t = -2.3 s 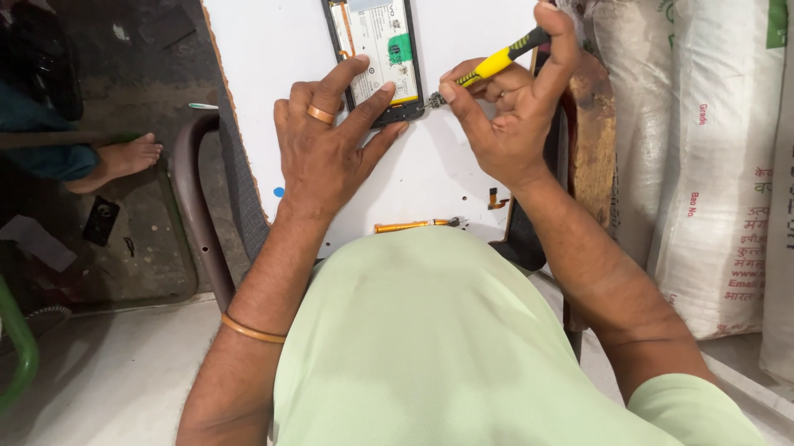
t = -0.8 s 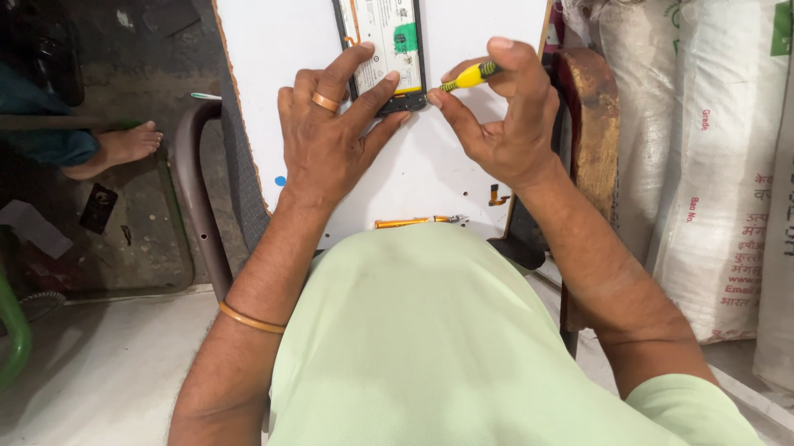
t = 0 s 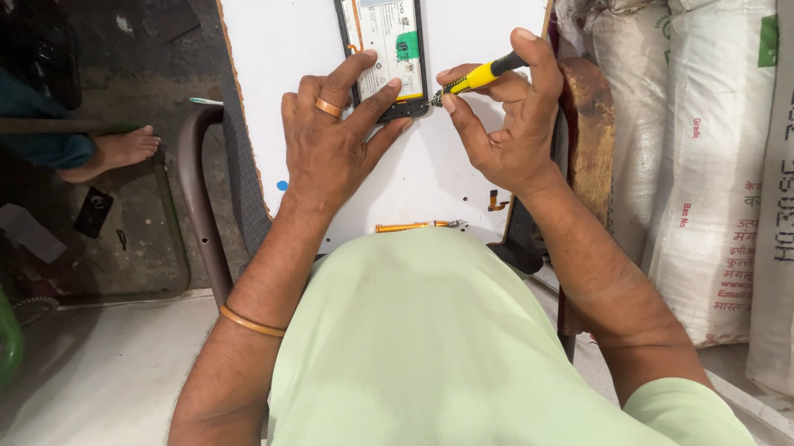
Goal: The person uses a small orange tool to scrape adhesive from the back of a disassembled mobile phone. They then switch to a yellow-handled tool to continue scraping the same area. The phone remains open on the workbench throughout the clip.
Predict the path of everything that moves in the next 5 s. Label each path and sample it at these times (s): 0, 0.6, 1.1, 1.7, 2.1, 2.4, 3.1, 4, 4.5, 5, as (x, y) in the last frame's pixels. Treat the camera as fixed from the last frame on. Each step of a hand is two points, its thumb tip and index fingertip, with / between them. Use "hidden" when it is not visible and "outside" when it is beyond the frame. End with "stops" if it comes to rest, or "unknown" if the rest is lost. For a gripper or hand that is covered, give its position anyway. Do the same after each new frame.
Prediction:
yellow and black screwdriver: (480, 77) (459, 105) (456, 100) (464, 90) (464, 85) (467, 91) (457, 88) (456, 80) (474, 80) (464, 89)
right hand: (450, 98)/(513, 39) (430, 119)/(467, 98) (435, 110)/(465, 88) (439, 105)/(483, 67) (433, 105)/(481, 62) (435, 104)/(480, 65) (436, 100)/(472, 59) (435, 102)/(466, 61) (440, 100)/(495, 58) (437, 103)/(477, 63)

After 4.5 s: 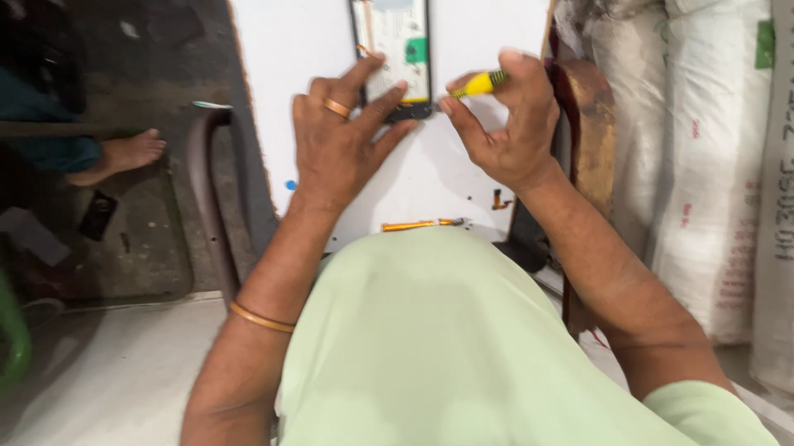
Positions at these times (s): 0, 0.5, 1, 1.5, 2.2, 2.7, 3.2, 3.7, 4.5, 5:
yellow and black screwdriver: (479, 84) (469, 93) (463, 105) (493, 86) (494, 88) (502, 72) (477, 62) (477, 56) (427, 98) (435, 94)
left hand: (411, 133)/(403, 95) (408, 130)/(398, 93) (415, 128)/(406, 90) (426, 131)/(419, 90) (427, 132)/(421, 91) (426, 133)/(409, 74) (421, 132)/(398, 70) stops
right hand: (444, 104)/(500, 63) (442, 107)/(484, 67) (445, 113)/(482, 82) (454, 102)/(515, 60) (460, 104)/(511, 62) (465, 100)/(529, 35) (443, 94)/(524, 26) (445, 90)/(532, 20) (406, 120)/(425, 95) (411, 112)/(445, 73)

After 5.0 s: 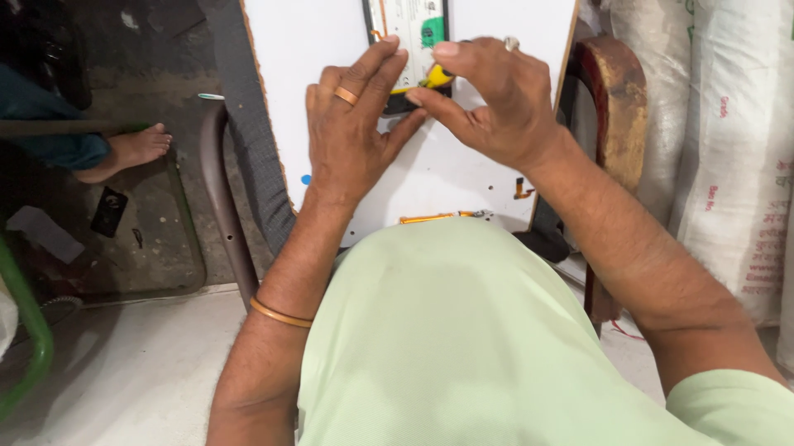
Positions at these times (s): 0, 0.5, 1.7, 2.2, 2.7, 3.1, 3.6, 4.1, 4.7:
yellow and black screwdriver: (438, 77) (430, 75) (476, 40) (476, 42) (456, 56) (420, 91) (426, 89) (427, 77) (433, 69)
right hand: (415, 98)/(447, 53) (417, 90)/(434, 52) (446, 68)/outside (446, 70)/outside (433, 79)/(474, 18) (423, 101)/(421, 77) (415, 105)/(428, 76) (414, 98)/(425, 59) (416, 96)/(435, 52)

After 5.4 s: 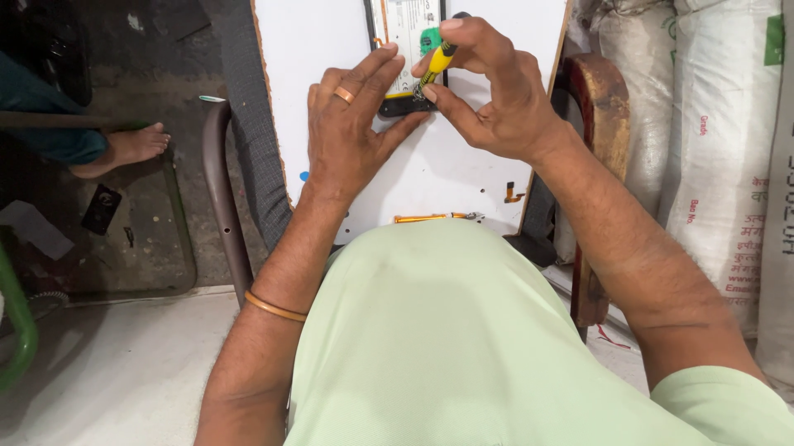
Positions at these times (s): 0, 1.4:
yellow and black screwdriver: (439, 61) (451, 72)
right hand: (423, 88)/(448, 31) (426, 93)/(468, 49)

